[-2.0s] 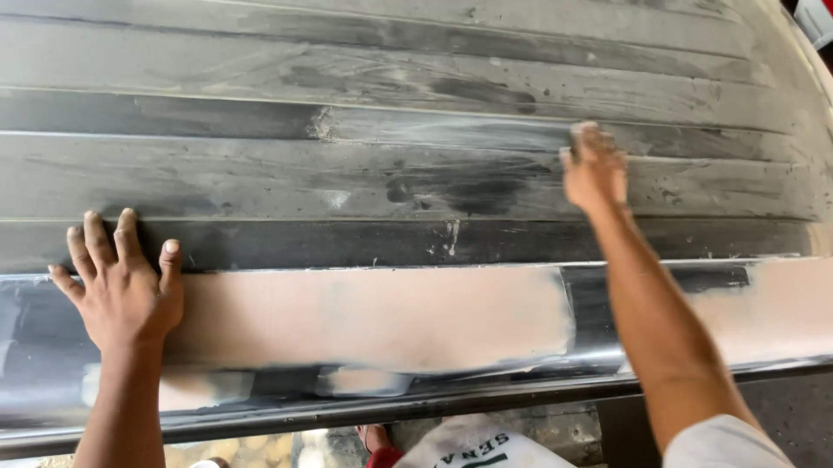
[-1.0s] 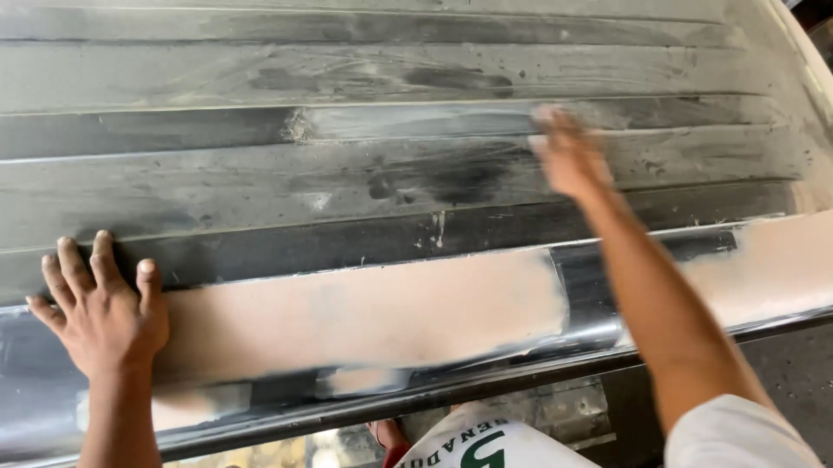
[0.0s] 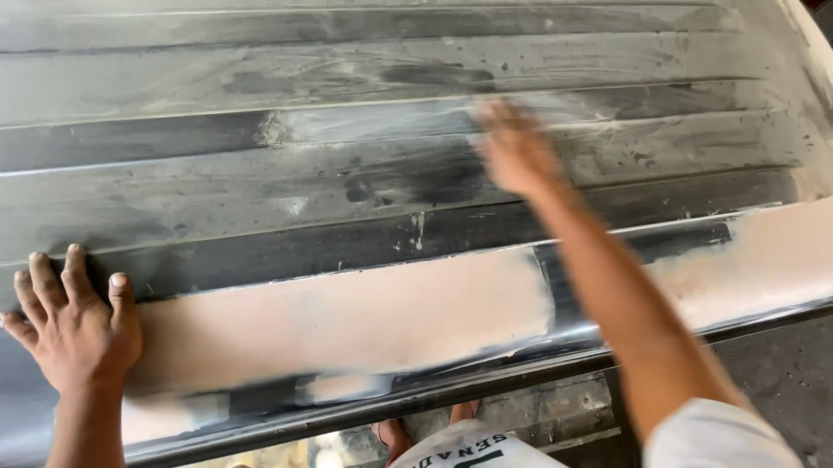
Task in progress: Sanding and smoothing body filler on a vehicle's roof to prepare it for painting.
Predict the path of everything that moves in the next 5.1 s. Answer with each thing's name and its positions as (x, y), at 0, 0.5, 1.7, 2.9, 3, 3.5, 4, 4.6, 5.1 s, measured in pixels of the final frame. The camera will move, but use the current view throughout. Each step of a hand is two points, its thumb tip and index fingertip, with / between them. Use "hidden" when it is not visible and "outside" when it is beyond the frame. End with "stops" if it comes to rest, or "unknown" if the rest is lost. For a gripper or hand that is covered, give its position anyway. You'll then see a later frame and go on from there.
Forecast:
folded gray sandpaper: (492, 120) (346, 165) (655, 191) (722, 199) (717, 202) (709, 196) (693, 194) (733, 198) (689, 191)
right hand: (481, 139)/(474, 110) (349, 195)/(332, 154) (655, 206)/(665, 177) (723, 217)/(731, 183) (718, 214)/(726, 180) (705, 216)/(719, 183) (688, 211)/(700, 177) (738, 216)/(751, 191) (689, 214)/(712, 191)

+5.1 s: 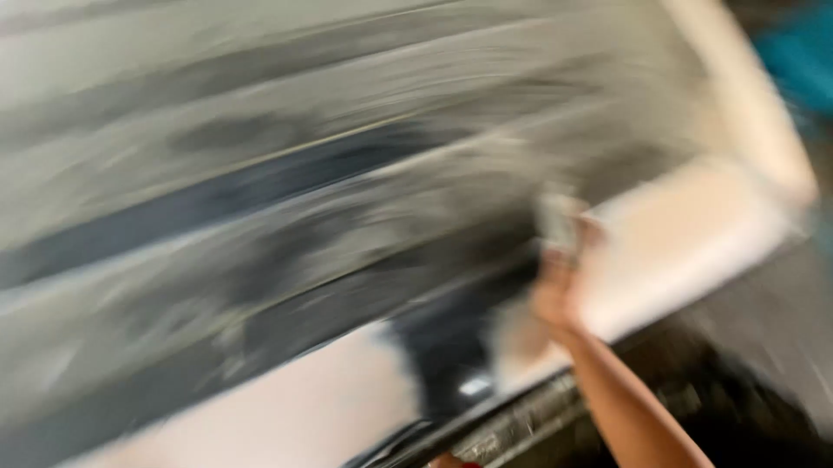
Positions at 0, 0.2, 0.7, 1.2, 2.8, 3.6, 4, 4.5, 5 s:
folded gray sandpaper: (557, 221) (488, 280) (535, 422) outside (400, 266) (347, 170) (259, 206) (252, 206) (220, 201)
right hand: (559, 247)/(579, 218) (513, 303)/(511, 271) (580, 467)/(582, 449) outside (441, 312)/(388, 259) (341, 195)/(331, 162) (258, 235)/(232, 201) (248, 233)/(233, 209) (222, 233)/(205, 206)

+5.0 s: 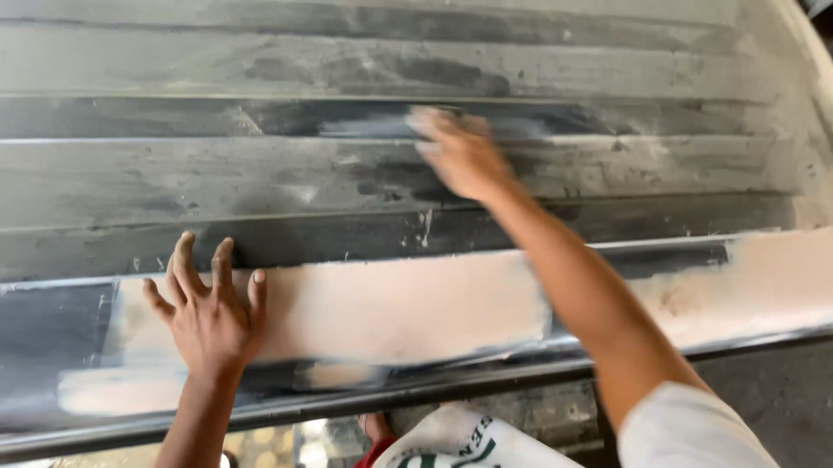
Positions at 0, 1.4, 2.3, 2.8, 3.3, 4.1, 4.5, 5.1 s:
folded gray sandpaper: (432, 124) (379, 110) (513, 111) (518, 112) (496, 120) (354, 115) (320, 121) (350, 136)
left hand: (259, 273)/(224, 245) (257, 264)/(216, 233) (260, 264)/(214, 229) unknown
right hand: (424, 150)/(418, 125) (371, 136)/(363, 105) (496, 127)/(501, 97) (486, 127)/(493, 100) (464, 144)/(464, 108) (356, 143)/(346, 114) (332, 147)/(318, 106) (352, 164)/(342, 132)

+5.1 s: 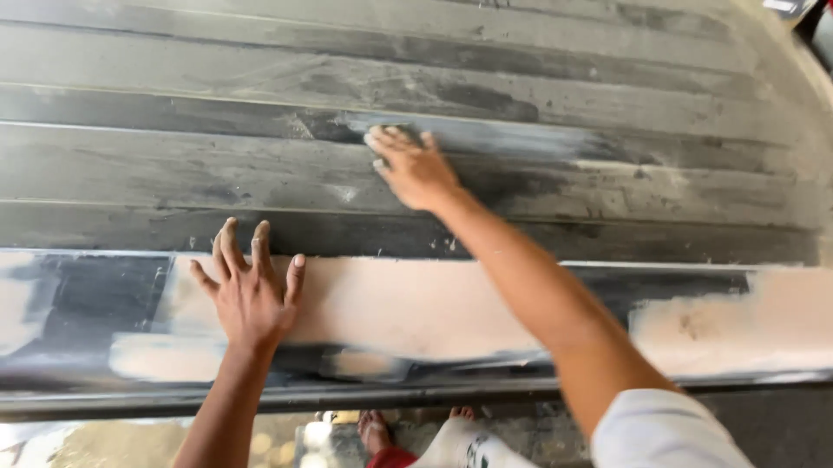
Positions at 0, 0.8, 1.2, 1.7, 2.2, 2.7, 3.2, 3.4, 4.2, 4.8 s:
folded gray sandpaper: (388, 144) (610, 165) (616, 153) (550, 135) (489, 135) (471, 131) (381, 135) (461, 139) (518, 143) (392, 129)
left hand: (299, 258)/(260, 227) (306, 252)/(267, 220) (302, 251)/(262, 222) (301, 251)/(258, 220) stops
right hand: (387, 170)/(380, 140) (586, 174)/(595, 151) (580, 164)/(584, 140) (531, 154)/(536, 127) (474, 152)/(478, 126) (454, 156)/(457, 130) (376, 168)/(370, 135) (450, 173)/(440, 136) (500, 165)/(505, 133) (389, 153)/(387, 124)

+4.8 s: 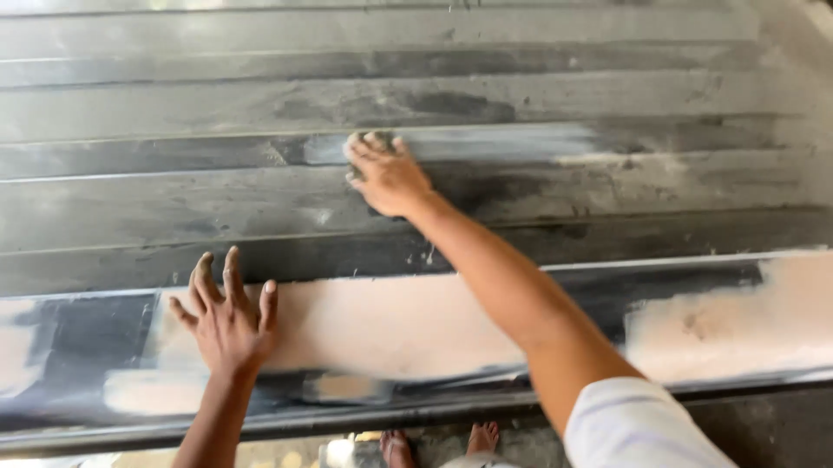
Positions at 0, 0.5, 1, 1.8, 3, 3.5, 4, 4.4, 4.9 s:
folded gray sandpaper: (368, 151) (411, 137) (418, 141) (469, 157) (564, 154) (574, 156) (583, 139) (364, 147) (361, 142)
right hand: (368, 174)/(364, 147) (403, 164)/(398, 131) (407, 170)/(403, 134) (448, 170)/(445, 143) (532, 175)/(533, 151) (535, 167)/(539, 141) (544, 147)/(552, 126) (356, 172)/(357, 149) (354, 163)/(353, 143)

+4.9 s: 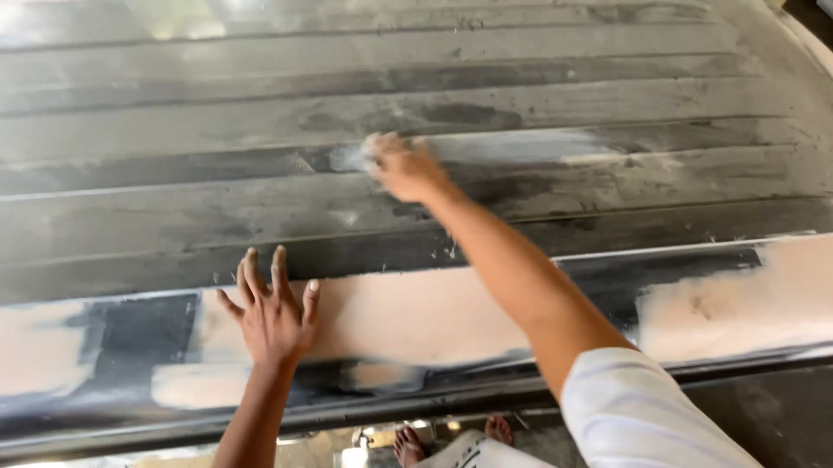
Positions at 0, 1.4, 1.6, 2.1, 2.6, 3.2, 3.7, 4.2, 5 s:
folded gray sandpaper: (384, 153) (416, 165) (490, 156) (581, 140) (500, 153) (566, 168) (721, 236) (719, 229) (725, 234)
left hand: (317, 289)/(280, 257) (320, 291)/(285, 252) (314, 290)/(282, 257) (315, 290)/(281, 254) (321, 292)/(285, 253) (320, 290)/(287, 250) (302, 222)/(300, 191) (402, 142)/(362, 125) (340, 120)/(294, 108)
right hand: (379, 172)/(376, 155) (408, 187)/(415, 165) (469, 164)/(468, 147) (547, 147)/(559, 128) (473, 173)/(479, 151) (546, 176)/(554, 161) (717, 254)/(729, 223) (713, 246)/(729, 215) (723, 251)/(732, 220)

